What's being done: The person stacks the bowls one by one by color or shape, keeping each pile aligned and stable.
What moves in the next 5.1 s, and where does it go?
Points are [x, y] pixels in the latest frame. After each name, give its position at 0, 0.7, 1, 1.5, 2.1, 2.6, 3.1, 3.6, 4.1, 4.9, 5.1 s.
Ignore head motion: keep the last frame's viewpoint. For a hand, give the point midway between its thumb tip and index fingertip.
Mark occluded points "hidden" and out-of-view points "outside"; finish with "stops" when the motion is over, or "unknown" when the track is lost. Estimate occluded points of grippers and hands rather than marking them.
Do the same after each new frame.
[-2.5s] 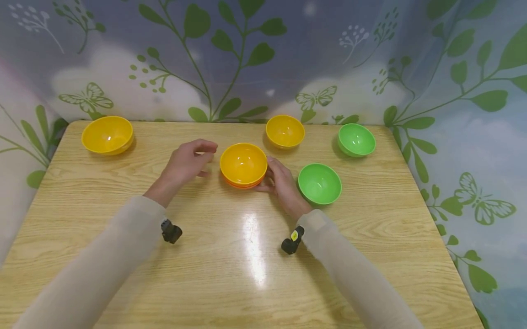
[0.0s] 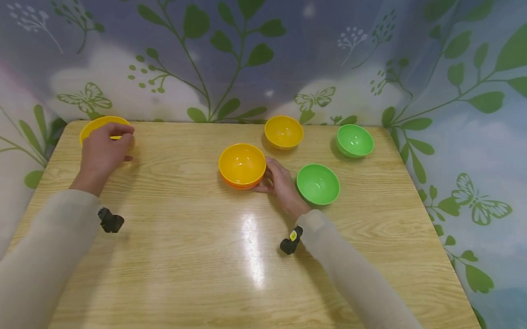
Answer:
yellow plastic bowl: [106, 131] [106, 131] [106, 131] [106, 131] [106, 131] [106, 135] [108, 136] [110, 138] [119, 139] [136, 139] [140, 140]
left hand: [140, 135] [101, 131] [92, 133] [86, 138] [90, 141] [93, 144] [95, 141] [94, 142] [105, 141] [121, 139] [125, 139]

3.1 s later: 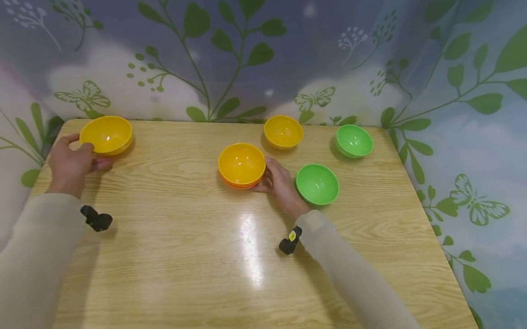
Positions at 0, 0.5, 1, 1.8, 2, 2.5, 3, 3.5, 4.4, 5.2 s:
yellow plastic bowl: [106, 135] [108, 137] [117, 138] [135, 138] [139, 139] [151, 140] [161, 141] [169, 141] [181, 138] [197, 141]
left hand: [93, 140] [92, 141] [103, 139] [120, 137] [124, 137] [136, 137] [146, 137] [154, 135] [167, 132] [182, 134]

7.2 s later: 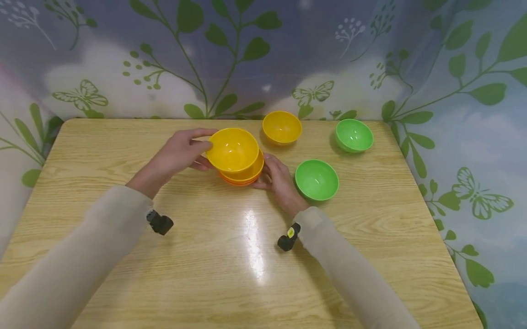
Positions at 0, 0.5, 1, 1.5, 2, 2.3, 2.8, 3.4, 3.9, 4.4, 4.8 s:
yellow plastic bowl: [232, 150] [233, 153] [238, 158] stops
left hand: [218, 139] [219, 141] [222, 146] stops

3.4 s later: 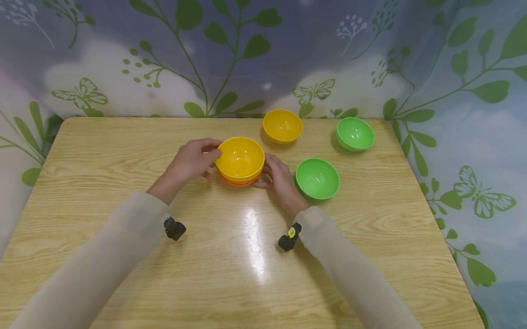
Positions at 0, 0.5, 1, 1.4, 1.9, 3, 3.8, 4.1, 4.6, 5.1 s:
right hand: [261, 156] [261, 155] [260, 156] [262, 155] [265, 147] [290, 124] [302, 123] [302, 123] [301, 127] [298, 128]

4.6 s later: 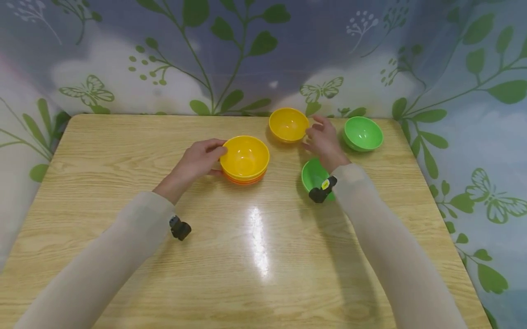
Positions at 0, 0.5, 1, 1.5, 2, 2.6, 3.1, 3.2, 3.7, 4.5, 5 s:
yellow plastic bowl: [289, 125] [289, 125] [289, 125] [289, 124] [290, 120] [290, 117] [288, 118] [287, 118] [282, 120] [268, 130] [263, 135]
right hand: [308, 126] [305, 128] [303, 128] [303, 126] [305, 122] [305, 120] [304, 119] [304, 119] [299, 119] [286, 126] [280, 130]

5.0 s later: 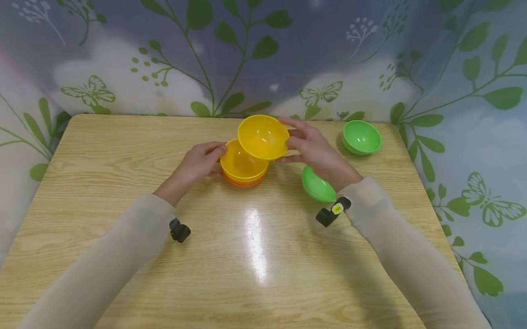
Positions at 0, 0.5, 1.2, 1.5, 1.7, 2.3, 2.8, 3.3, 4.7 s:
yellow plastic bowl: [263, 137] [256, 144] [252, 147] [251, 149] [250, 150] [246, 153] stops
right hand: [280, 133] [273, 136] [270, 138] [270, 140] [269, 141] [264, 143] stops

